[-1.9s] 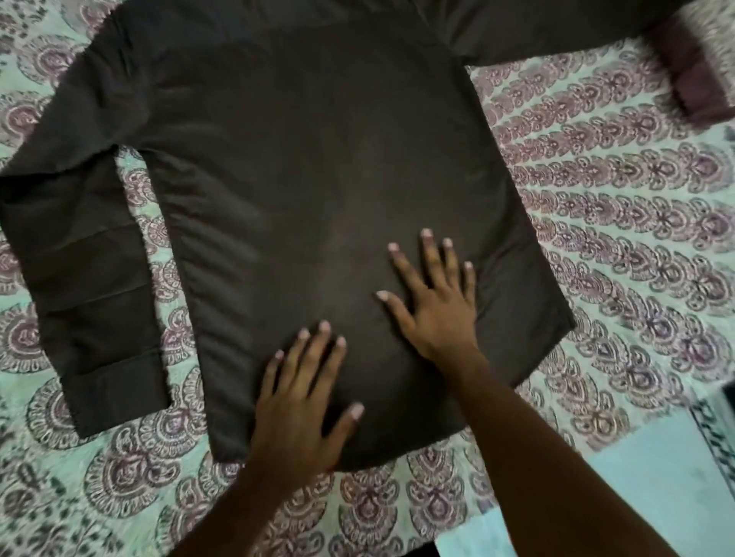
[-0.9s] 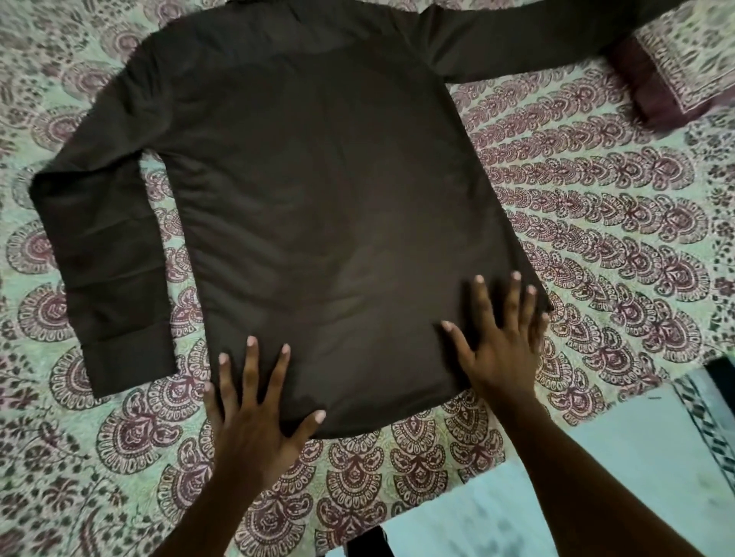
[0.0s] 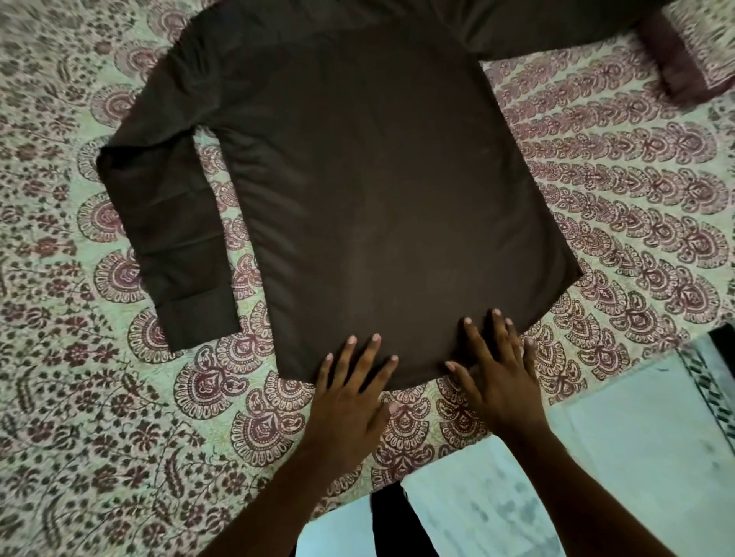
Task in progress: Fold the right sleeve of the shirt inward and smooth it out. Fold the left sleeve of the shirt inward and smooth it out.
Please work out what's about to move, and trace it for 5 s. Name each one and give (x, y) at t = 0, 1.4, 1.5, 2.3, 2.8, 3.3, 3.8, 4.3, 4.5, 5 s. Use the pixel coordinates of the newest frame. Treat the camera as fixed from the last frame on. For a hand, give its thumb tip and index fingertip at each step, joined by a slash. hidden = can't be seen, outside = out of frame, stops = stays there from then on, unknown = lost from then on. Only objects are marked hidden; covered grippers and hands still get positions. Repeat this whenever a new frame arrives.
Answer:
dark brown long-sleeved shirt: (373, 178) (222, 106) (217, 104) (164, 109) (91, 107) (84, 106) (102, 110) (152, 106) (203, 109) (339, 112)
left hand: (393, 399)/(392, 353) outside (28, 179)/(36, 168) outside outside outside outside outside outside (230, 90)/(235, 54)
right hand: (453, 361)/(469, 321) (93, 78)/(41, 89) (86, 73)/(32, 76) (67, 116)/(64, 138) (4, 139)/outside (20, 162)/(29, 160) (30, 146)/(54, 120) (49, 149)/(67, 127) (94, 151)/(92, 137) (261, 91)/(275, 79)

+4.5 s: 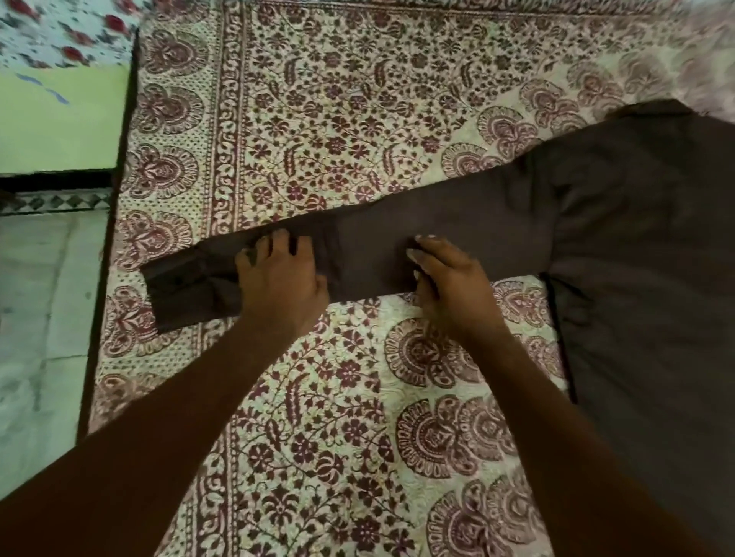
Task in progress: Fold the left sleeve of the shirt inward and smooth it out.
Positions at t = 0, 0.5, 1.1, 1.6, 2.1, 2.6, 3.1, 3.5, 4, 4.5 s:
dark brown long-sleeved shirt: (655, 310) outside outside (733, 291) (658, 270) (562, 269) (437, 245) (417, 252) (432, 253) (533, 280)
left hand: (316, 272)/(301, 241) (584, 238)/(601, 199) (544, 199)/(524, 156) (427, 226)/(391, 190) (366, 261)/(334, 218) (215, 288)/(188, 251) (159, 302)/(146, 265) (150, 303)/(140, 278) (161, 290)/(120, 275) (210, 286)/(191, 288)
right hand: (422, 273)/(416, 251) (603, 238)/(606, 221) (596, 239)/(605, 217) (592, 222)/(602, 212) (426, 235)/(449, 197) (312, 269)/(348, 216) (194, 324)/(237, 243) (215, 289)/(216, 247) (202, 292)/(192, 254) (252, 285)/(245, 254)

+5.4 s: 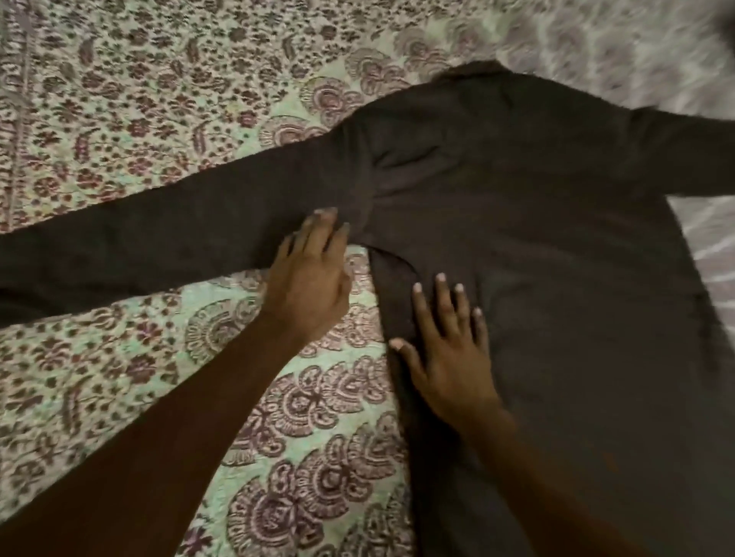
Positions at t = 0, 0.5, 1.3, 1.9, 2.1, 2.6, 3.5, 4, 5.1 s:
dark brown long-sleeved shirt: (551, 299) (566, 298) (557, 298) (579, 352) (560, 335) (565, 334) (570, 335) (544, 298) (580, 339)
left hand: (345, 273)/(341, 228) (428, 402)/(414, 343) (433, 377)/(408, 311) outside/(474, 488) (520, 473)/(497, 401) (583, 526)/(560, 459) (658, 512)/(643, 452) (610, 407)/(581, 341) (628, 528)/(624, 449)
right hand: (399, 335)/(421, 288) (437, 316)/(426, 278) (459, 331)/(455, 287) (574, 480)/(602, 429) (536, 411)/(542, 361) (614, 406)/(631, 359) (720, 455)/outside (690, 339)/(709, 310) (721, 489)/outside

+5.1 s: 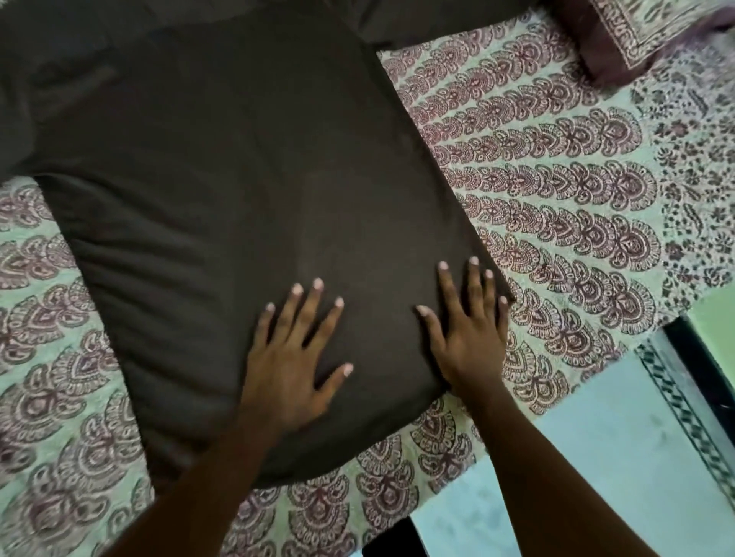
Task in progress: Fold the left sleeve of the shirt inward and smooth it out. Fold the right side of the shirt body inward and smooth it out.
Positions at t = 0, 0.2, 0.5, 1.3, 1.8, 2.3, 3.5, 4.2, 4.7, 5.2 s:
dark brown long-sleeved shirt: (258, 207) (255, 220) (257, 228) (178, 206) (178, 206) (36, 149) (276, 201) (289, 206) (288, 182) (319, 200)
left hand: (347, 363)/(333, 297) (354, 458)/(351, 389) (271, 452)/(259, 399) outside outside outside (175, 71)/(154, 30) (283, 60)/(268, 27) (246, 111)/(202, 71) (221, 258)/(192, 224)
right hand: (425, 306)/(449, 265) (433, 321)/(473, 285) (366, 357)/(398, 312) (30, 317)/(43, 280) outside outside outside outside (264, 73)/(258, 59) (178, 107)/(184, 80)

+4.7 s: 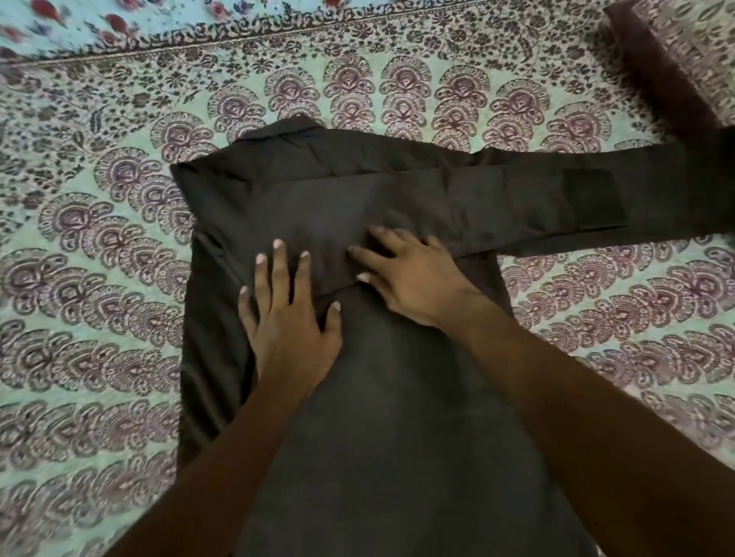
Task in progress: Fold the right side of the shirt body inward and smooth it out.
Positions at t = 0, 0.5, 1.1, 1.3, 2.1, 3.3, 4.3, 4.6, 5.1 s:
dark brown long-sleeved shirt: (362, 339) (390, 368) (405, 380) (399, 383) (407, 373) (399, 358) (390, 348) (389, 341) (392, 341)
left hand: (333, 307)/(301, 261) (255, 484)/(239, 432) outside outside outside outside (247, 462)/(211, 401) stops
right hand: (363, 274)/(362, 248) (265, 305)/(282, 266) outside/(229, 521) outside outside outside/(202, 545) (218, 320)/(213, 281) (231, 269)/(248, 225) (190, 247)/(204, 194)

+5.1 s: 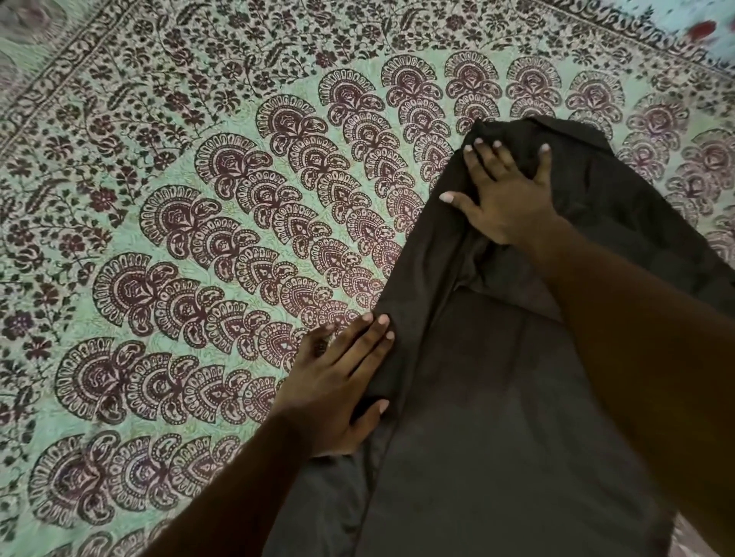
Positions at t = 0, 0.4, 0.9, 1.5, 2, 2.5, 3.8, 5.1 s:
dark brown long-sleeved shirt: (505, 373) (503, 372) (497, 368) (503, 381) (503, 362) (502, 365) (470, 463) (464, 516)
left hand: (381, 397)/(383, 329) (382, 398)/(384, 329) (382, 399)/(383, 329) (384, 401)/(384, 330) (381, 403)/(384, 332) (380, 402)/(383, 331) (342, 515)/(350, 436) (289, 517)/(308, 457)
right hand: (444, 191)/(470, 148) (430, 210)/(447, 161) (438, 192)/(470, 154) (459, 177)/(474, 150) (478, 131)/(499, 115) (438, 195)/(448, 169) (438, 303)/(477, 307) outside

